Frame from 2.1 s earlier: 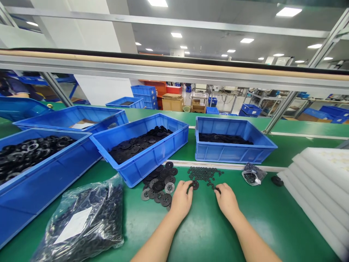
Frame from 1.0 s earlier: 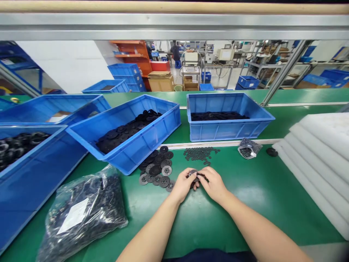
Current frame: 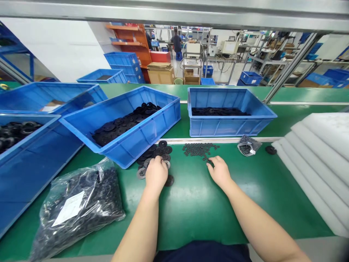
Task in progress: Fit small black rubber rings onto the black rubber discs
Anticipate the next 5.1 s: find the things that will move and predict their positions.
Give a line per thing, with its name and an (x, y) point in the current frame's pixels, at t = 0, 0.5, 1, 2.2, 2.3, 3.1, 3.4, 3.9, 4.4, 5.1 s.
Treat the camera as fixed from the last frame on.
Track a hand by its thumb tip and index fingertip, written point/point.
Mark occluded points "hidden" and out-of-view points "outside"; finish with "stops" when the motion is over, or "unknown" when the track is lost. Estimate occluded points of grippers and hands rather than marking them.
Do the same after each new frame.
black rubber disc: hidden hidden (193, 182) (192, 171) (191, 170) hidden hidden hidden hidden hidden
black rubber disc: hidden hidden hidden hidden hidden hidden (172, 159) (186, 169) (185, 172) (192, 169)
small black rubber ring: (208, 162) (208, 160) (196, 169) hidden hidden hidden hidden hidden hidden hidden
small black rubber ring: hidden hidden hidden hidden hidden hidden hidden (207, 162) (208, 162) (195, 167)
left hand: (163, 160)/(164, 159) (191, 170)/(186, 171) (197, 166)/(197, 169) (197, 168)/(193, 169) (197, 166)/(195, 167) (166, 159)/(165, 149) (178, 168)/(178, 165) (185, 170)/(184, 164) (186, 176)/(184, 169) (196, 168)/(195, 166)
right hand: (209, 162)/(208, 159) (209, 162)/(207, 163) (198, 171)/(194, 172) (202, 167)/(200, 166) (199, 170)/(195, 169) (204, 163)/(205, 155) (209, 164)/(205, 162) (208, 163)/(207, 161) (209, 164)/(208, 163) (197, 171)/(194, 171)

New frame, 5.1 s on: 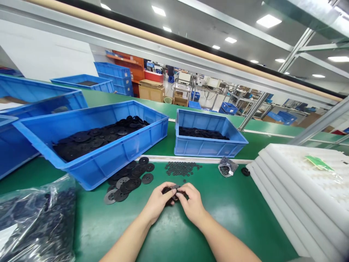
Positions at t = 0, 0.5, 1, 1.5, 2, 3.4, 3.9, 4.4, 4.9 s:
black rubber disc: (174, 191) (172, 190) (158, 172) hidden hidden hidden hidden hidden hidden
black rubber disc: hidden hidden hidden hidden hidden hidden (181, 188) (169, 186) hidden
left hand: (179, 190)/(177, 189) (176, 188)/(172, 189) (160, 171)/(158, 170) (106, 131)/(63, 116) (141, 195)/(142, 173) (154, 183)/(153, 172) (185, 182)/(183, 181) (176, 183)/(172, 182) (161, 185)/(166, 179)
right hand: (179, 194)/(176, 194) (183, 190)/(181, 186) (184, 185)/(183, 180) (186, 187)/(185, 184) (186, 188)/(185, 185) (186, 186)/(184, 187) (184, 189)/(181, 188) (185, 188)/(186, 181) (191, 179)/(193, 174)

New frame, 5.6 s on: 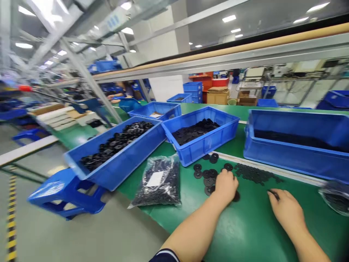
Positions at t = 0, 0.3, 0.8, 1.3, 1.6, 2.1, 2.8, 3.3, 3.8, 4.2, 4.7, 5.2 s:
black rubber disc: hidden hidden hidden hidden (234, 191) (248, 192) (249, 193) (223, 171) hidden hidden hidden hidden
left hand: (233, 178)/(232, 179) (241, 177)/(241, 181) (253, 186)/(246, 186) (238, 185)/(235, 182) (235, 195)/(234, 191) (248, 185)/(245, 188) (259, 196)/(252, 194) (226, 170)/(221, 166) (231, 187)/(226, 179) (251, 187)/(243, 188) (256, 193)/(249, 191) (224, 173)/(223, 173)
right hand: (268, 191)/(267, 192) (256, 190)/(253, 189) (255, 192)/(251, 186) (263, 189)/(265, 179) (269, 202)/(261, 184) (264, 192)/(261, 191) (255, 197)/(251, 196) (268, 193)/(266, 186) (268, 194)/(265, 194) (252, 198)/(249, 196) (254, 202)/(252, 196) (259, 194)/(254, 190)

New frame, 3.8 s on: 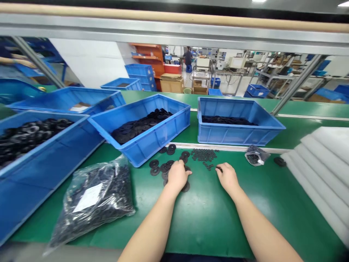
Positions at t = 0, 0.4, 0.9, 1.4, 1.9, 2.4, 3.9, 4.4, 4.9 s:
black rubber disc: hidden hidden hidden hidden (189, 172) (203, 172) hidden hidden hidden
stack of black rubber discs: hidden hidden hidden hidden hidden hidden (187, 162) (203, 171) (193, 171)
left hand: (190, 173)/(185, 167) (204, 168)/(199, 171) (206, 172)/(203, 172) (182, 162)/(182, 162) (190, 176)/(189, 170) (204, 167)/(205, 169) (189, 161)/(189, 162) (208, 172)/(201, 175) (199, 165)/(193, 168)
right hand: (217, 169)/(216, 169) (205, 178)/(203, 176) (207, 180)/(206, 175) (211, 171)/(209, 169) (210, 170)/(209, 169) (207, 174)/(204, 174) (208, 171)/(206, 170) (206, 173)/(202, 171) (209, 171)/(208, 164)

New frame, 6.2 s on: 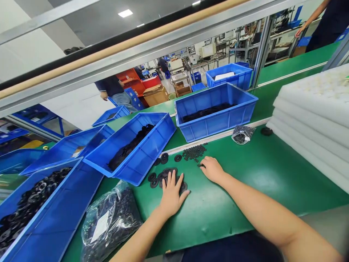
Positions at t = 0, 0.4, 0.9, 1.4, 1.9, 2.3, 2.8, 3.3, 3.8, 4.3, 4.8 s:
black rubber disc: hidden (179, 169) (193, 173) (170, 167) hidden hidden hidden hidden hidden hidden hidden
black rubber disc: hidden hidden hidden hidden (178, 167) (189, 173) (183, 171) hidden hidden hidden hidden
black rubber disc: hidden hidden hidden hidden hidden hidden hidden hidden (183, 174) (188, 174) (175, 171)
left hand: (187, 191)/(184, 175) (180, 170)/(181, 166) (192, 169)/(195, 169) (172, 163)/(170, 163) (180, 166)/(177, 163) (187, 168)/(192, 171) (184, 167)/(187, 171) (179, 172)/(176, 170) (189, 174)/(183, 176) (189, 171)/(193, 173) (177, 165)/(180, 168)
right hand: (201, 167)/(201, 166) (201, 167)/(201, 168) (195, 171)/(192, 174) (200, 166)/(197, 163) (200, 167)/(199, 168) (192, 175)/(190, 174) (195, 171)/(193, 165) (198, 170)/(197, 160) (198, 168)/(198, 169) (192, 176)/(191, 175) (200, 162)/(201, 151)

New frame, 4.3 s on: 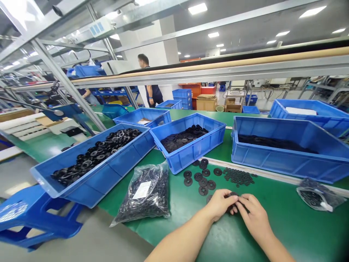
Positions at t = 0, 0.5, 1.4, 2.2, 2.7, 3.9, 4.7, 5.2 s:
black rubber disc: (233, 198) (220, 185) hidden hidden hidden hidden hidden hidden
black rubber disc: hidden hidden (222, 186) (208, 174) (210, 177) hidden hidden hidden
black rubber disc: hidden hidden hidden hidden hidden (238, 202) (219, 190) hidden
left hand: (239, 197)/(236, 200) (226, 182)/(225, 185) (226, 182)/(223, 185) (212, 172)/(208, 173) (213, 174)/(210, 172) (244, 196)/(241, 204) (223, 184)/(223, 187) (212, 189)/(212, 188)
right hand: (237, 203)/(233, 200) (242, 191)/(245, 180) (245, 197)/(240, 194) (248, 197)/(246, 195) (249, 198)/(247, 195) (244, 199)/(239, 198) (240, 201)/(237, 195) (243, 197)/(239, 194)

